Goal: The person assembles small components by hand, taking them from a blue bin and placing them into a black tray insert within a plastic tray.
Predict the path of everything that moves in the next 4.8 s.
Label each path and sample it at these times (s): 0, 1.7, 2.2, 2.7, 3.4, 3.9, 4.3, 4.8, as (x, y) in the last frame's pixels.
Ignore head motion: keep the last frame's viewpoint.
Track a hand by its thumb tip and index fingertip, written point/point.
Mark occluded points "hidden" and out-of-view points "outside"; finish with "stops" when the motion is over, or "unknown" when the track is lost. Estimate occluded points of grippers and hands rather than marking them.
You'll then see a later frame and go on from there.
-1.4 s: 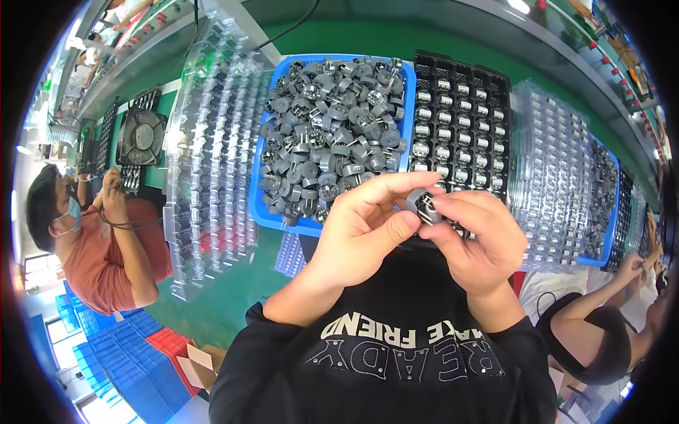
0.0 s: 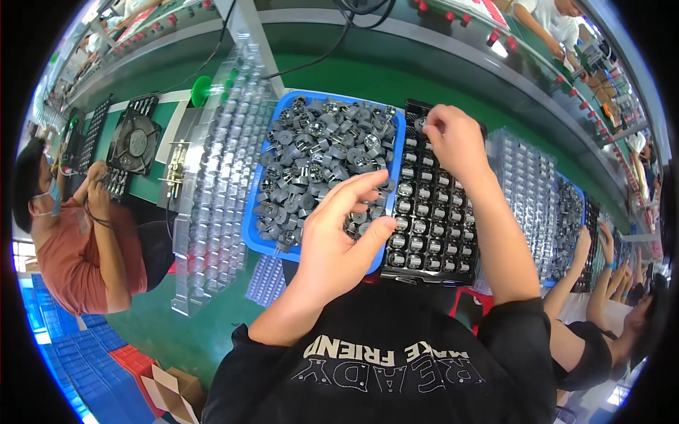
right hand: (427, 131)/(430, 129) (611, 291)/(644, 259) unknown

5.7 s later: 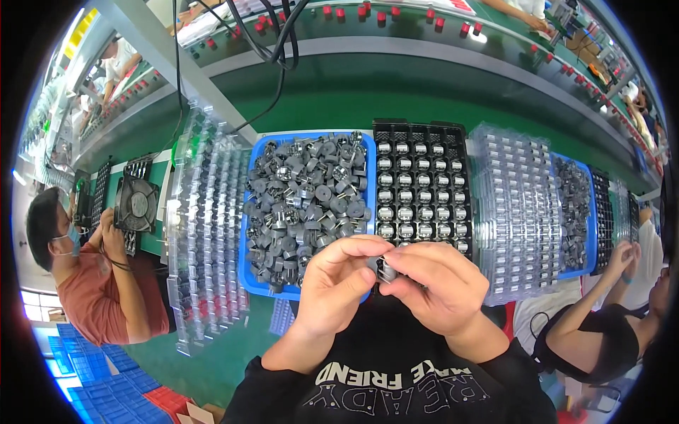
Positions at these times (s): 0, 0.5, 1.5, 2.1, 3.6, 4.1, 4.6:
gray round pronged component: (381, 267) (378, 271) (434, 129) (437, 134) stops
gray round pronged component: hidden hidden hidden hidden (403, 257) (397, 274) (389, 272)
small silver metal insert: hidden hidden hidden hidden (438, 263) (407, 276) (396, 275)
left hand: (371, 277)/(378, 245) (375, 280)/(377, 251) (328, 199)/(322, 174) (336, 184)/(334, 164) (393, 260)/(410, 238) (390, 279)/(403, 252) (383, 273)/(393, 254)
right hand: (381, 283)/(394, 256) (378, 287)/(391, 259) (440, 132)/(439, 131) (528, 147)/(538, 151) (437, 271)/(443, 254) (398, 292)/(413, 270) (396, 286)/(403, 265)

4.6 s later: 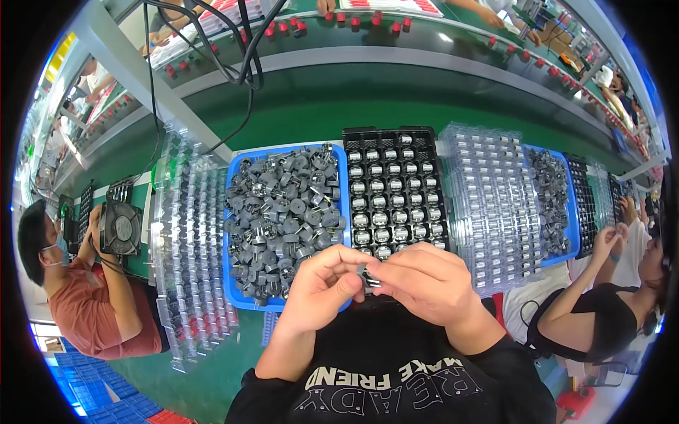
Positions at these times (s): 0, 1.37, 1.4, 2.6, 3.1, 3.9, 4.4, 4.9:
gray round pronged component: (367, 277) (425, 151) stops
gray round pronged component: hidden (251, 193) (253, 193) (364, 272) (359, 274) (386, 138) stops
gray round pronged component: hidden hidden hidden hidden hidden hidden (283, 180) (292, 228)
left hand: (361, 278)/(370, 259) (254, 202)/(248, 186) (255, 202)/(250, 186) (353, 288)/(357, 248) (356, 289)/(356, 254) (278, 180)/(268, 160) (283, 183)/(274, 177) (294, 235)/(290, 208)
right hand: (375, 289)/(379, 269) (501, 143)/(511, 141) (501, 142)/(511, 141) (366, 291)/(370, 269) (364, 287)/(368, 268) (401, 138)/(398, 134) (423, 138)/(426, 130) (508, 151)/(511, 152)

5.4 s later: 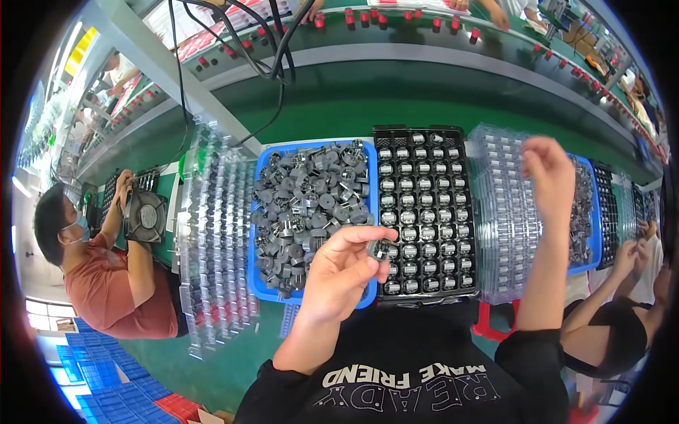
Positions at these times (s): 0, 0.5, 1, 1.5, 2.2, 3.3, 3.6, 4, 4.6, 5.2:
gray round pronged component: (383, 250) (408, 273) (404, 272) (459, 135) (455, 139) stops
gray round pronged component: hidden hidden hidden hidden hidden (410, 244) (417, 266) (418, 280) (415, 281) (408, 257)
small silver metal insert: hidden hidden hidden hidden hidden (481, 239) (456, 268) (428, 286) (423, 285) (412, 258)
left hand: (367, 259)/(375, 231) (401, 290)/(395, 242) (402, 292)/(393, 250) (323, 179)/(314, 152) (297, 176)/(292, 172) (407, 254)/(412, 219) (414, 275)/(427, 240) (407, 271)/(425, 264) (401, 272)/(419, 266) (402, 266)/(407, 245)
right hand: (526, 157)/(523, 149) (407, 290)/(423, 265) (406, 285)/(418, 264) (465, 136)/(466, 137) (535, 168)/(543, 161) (490, 238)/(489, 224) (447, 279)/(459, 255) (421, 304)/(431, 277) (415, 296)/(426, 276) (416, 269)/(423, 255)

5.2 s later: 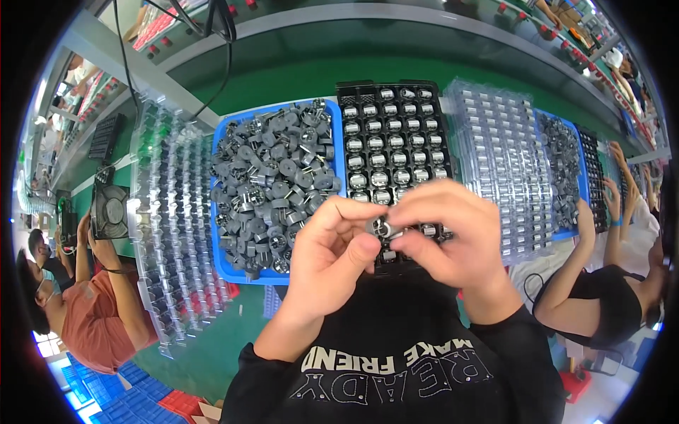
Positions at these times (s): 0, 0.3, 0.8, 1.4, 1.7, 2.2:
gray round pronged component: (382, 228) (384, 224) (386, 218) (385, 207) (368, 201) hidden
small silver metal insert: (385, 229) hidden hidden hidden (370, 199) hidden
left hand: (374, 239)/(379, 214) (351, 223)/(342, 183) (381, 233)/(384, 204) (381, 215)/(384, 198) (364, 212)/(355, 181) (308, 148)/(301, 121)
right hand: (392, 242)/(398, 224) (397, 165)/(400, 164) (411, 184)/(410, 175) (405, 214)/(394, 192) (378, 193)/(382, 184) (382, 100)/(382, 96)

